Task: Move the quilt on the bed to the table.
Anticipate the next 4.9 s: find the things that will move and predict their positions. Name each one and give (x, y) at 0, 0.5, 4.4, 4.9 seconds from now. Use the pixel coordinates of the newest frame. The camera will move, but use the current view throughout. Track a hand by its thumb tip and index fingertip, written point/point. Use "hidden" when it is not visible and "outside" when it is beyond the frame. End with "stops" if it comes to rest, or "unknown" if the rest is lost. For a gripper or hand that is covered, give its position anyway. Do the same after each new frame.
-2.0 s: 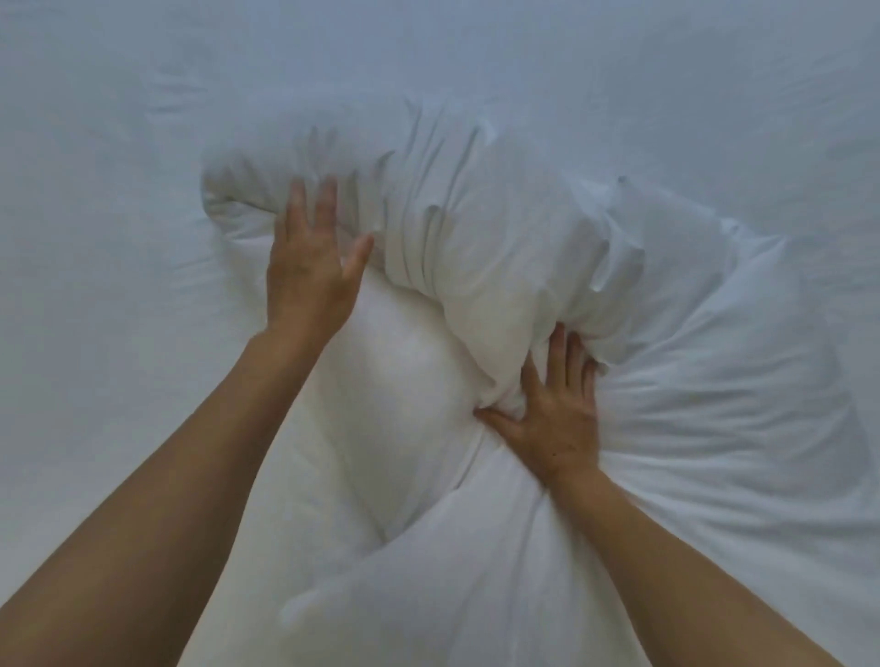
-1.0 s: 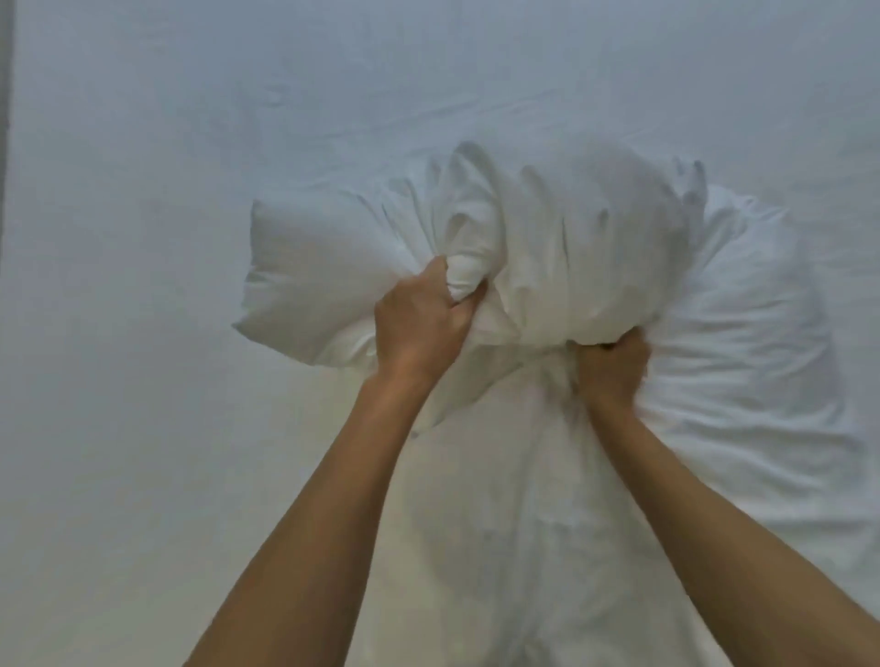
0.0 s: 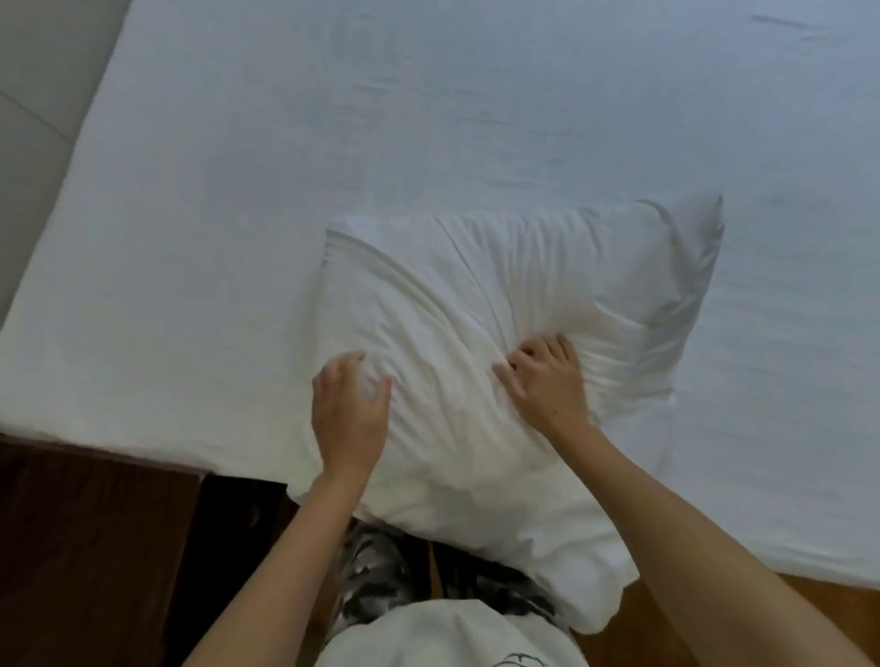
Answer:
white folded quilt: (495, 392) (489, 351) outside outside
left hand: (384, 376)/(359, 358) (374, 339)/(317, 339) unknown
right hand: (498, 365)/(516, 373) (545, 317)/(642, 325) outside outside

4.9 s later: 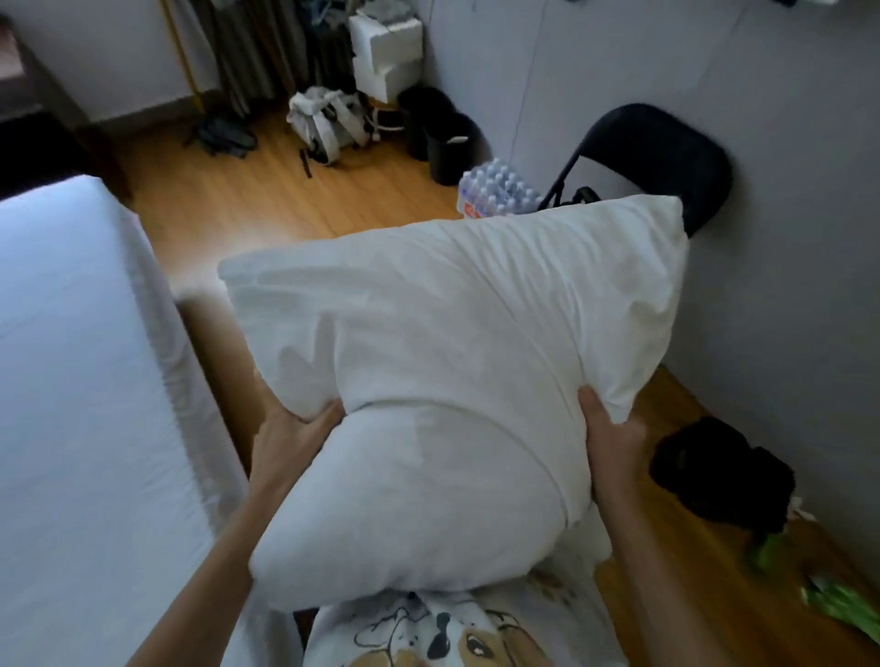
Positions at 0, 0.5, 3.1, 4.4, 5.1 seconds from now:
white folded quilt: (447, 406) (363, 252) outside outside outside
left hand: (348, 398)/(285, 372) (288, 248)/(210, 274) outside outside outside
right hand: (583, 386)/(586, 407) (440, 204)/(446, 205) outside outside outside

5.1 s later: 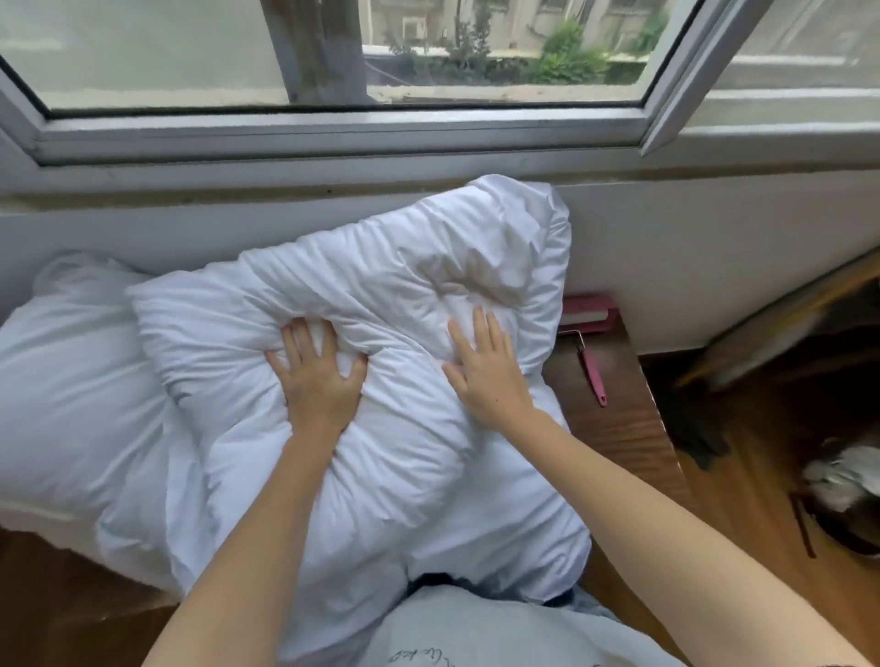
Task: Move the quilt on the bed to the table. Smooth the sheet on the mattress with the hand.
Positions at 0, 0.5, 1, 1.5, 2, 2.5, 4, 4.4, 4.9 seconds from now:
white folded quilt: (378, 406) (431, 524) stops
left hand: (361, 355)/(324, 329) (609, 446)/(587, 405) outside outside outside outside outside outside outside
right hand: (445, 359)/(454, 320) (722, 499)/(731, 461) outside outside outside outside outside outside outside

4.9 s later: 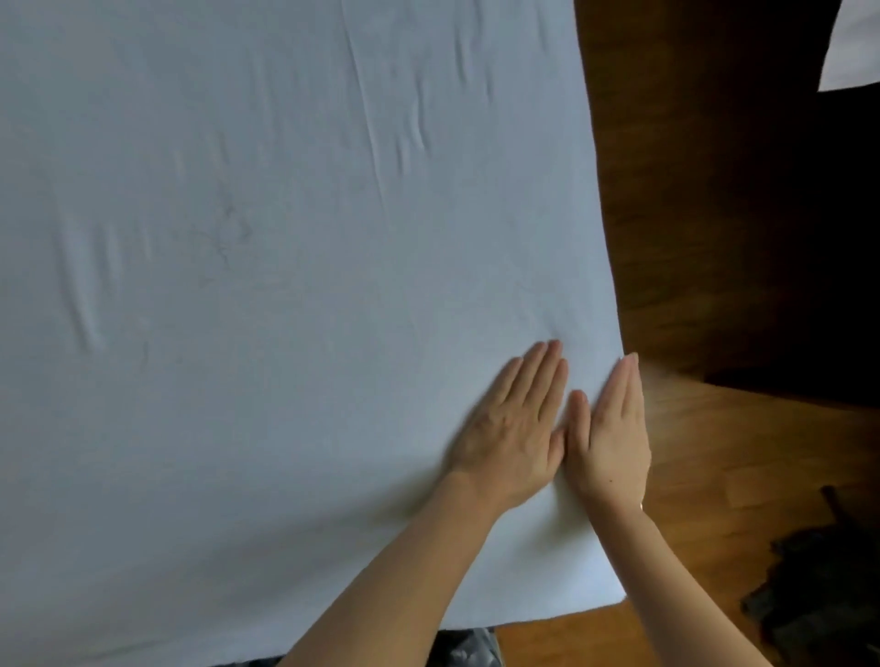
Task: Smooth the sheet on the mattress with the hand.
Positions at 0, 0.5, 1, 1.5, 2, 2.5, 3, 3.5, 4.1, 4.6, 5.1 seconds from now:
left hand: (560, 421)/(554, 356) (292, 280)/(262, 225) (396, 47)/outside (556, 43)/outside unknown
right hand: (579, 388)/(620, 355) (455, 276)/(488, 221) (407, 8)/outside (568, 12)/(547, 60) (570, 182)/(591, 145) (559, 435)/(591, 386) (414, 466)/(484, 424) outside outside outside outside

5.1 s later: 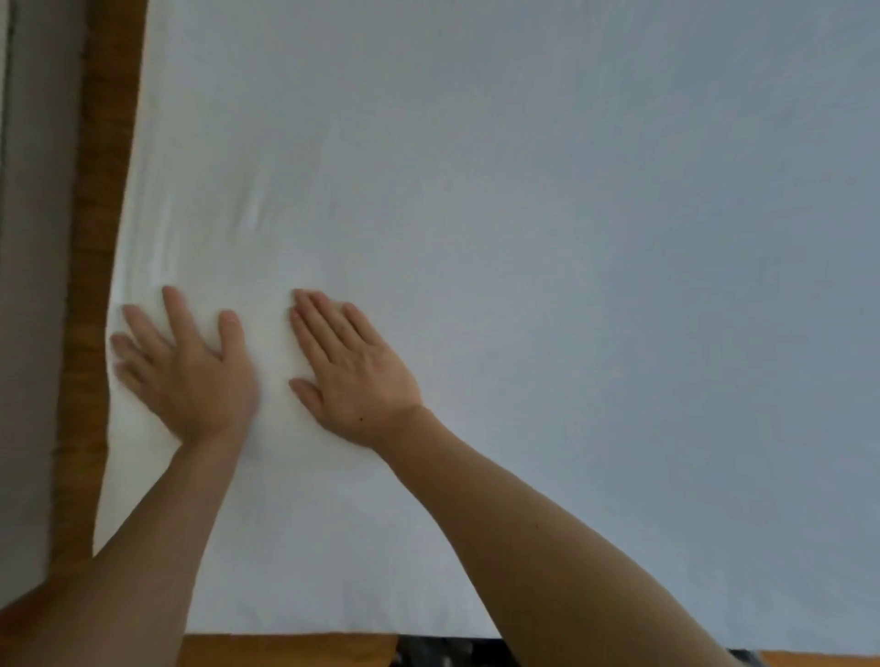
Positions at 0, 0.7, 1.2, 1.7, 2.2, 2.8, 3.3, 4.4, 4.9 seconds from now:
left hand: (224, 317)/(164, 298) (630, 436)/(624, 378) (137, 566)/(143, 500) outside outside outside outside outside outside
right hand: (298, 374)/(302, 308) (763, 408)/(805, 366) (143, 619)/(193, 554) outside outside/(114, 320) (424, 130)/(497, 161) outside/(215, 13) outside outside

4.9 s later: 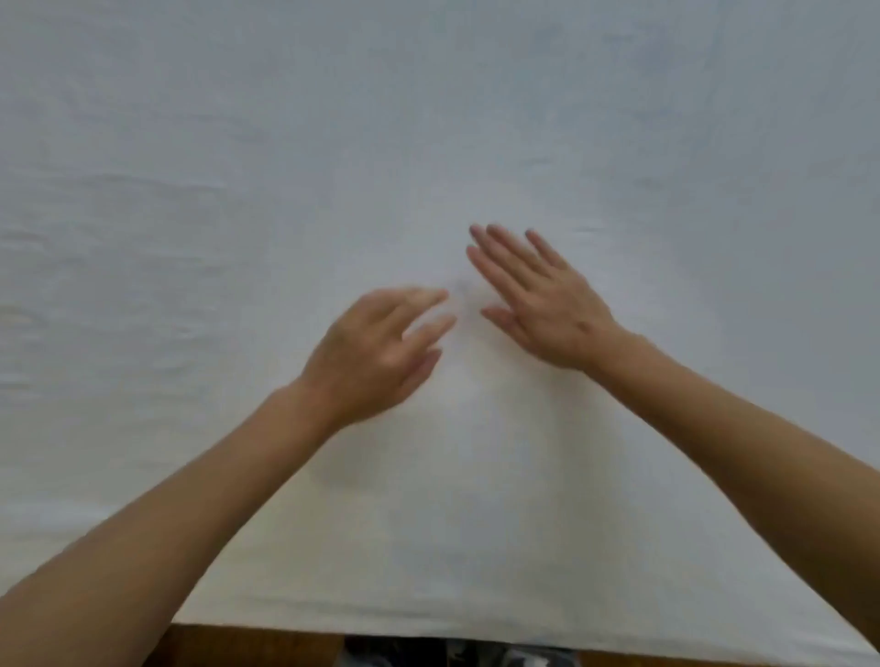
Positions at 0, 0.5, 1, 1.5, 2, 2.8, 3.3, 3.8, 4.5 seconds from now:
left hand: (425, 333)/(432, 301) (513, 428)/(538, 383) (425, 561)/(451, 536) (157, 248)/(161, 190) outside/(50, 584) (45, 451)/(42, 386) (43, 443)/(68, 417) (257, 336)/(262, 278) outside
right hand: (483, 291)/(480, 236) (545, 401)/(549, 348) (505, 490)/(492, 447) (278, 209)/(306, 155) (60, 590)/(41, 537) (53, 501)/(53, 442) (148, 425)/(133, 381) (278, 330)/(296, 282) (87, 390)/(109, 343)

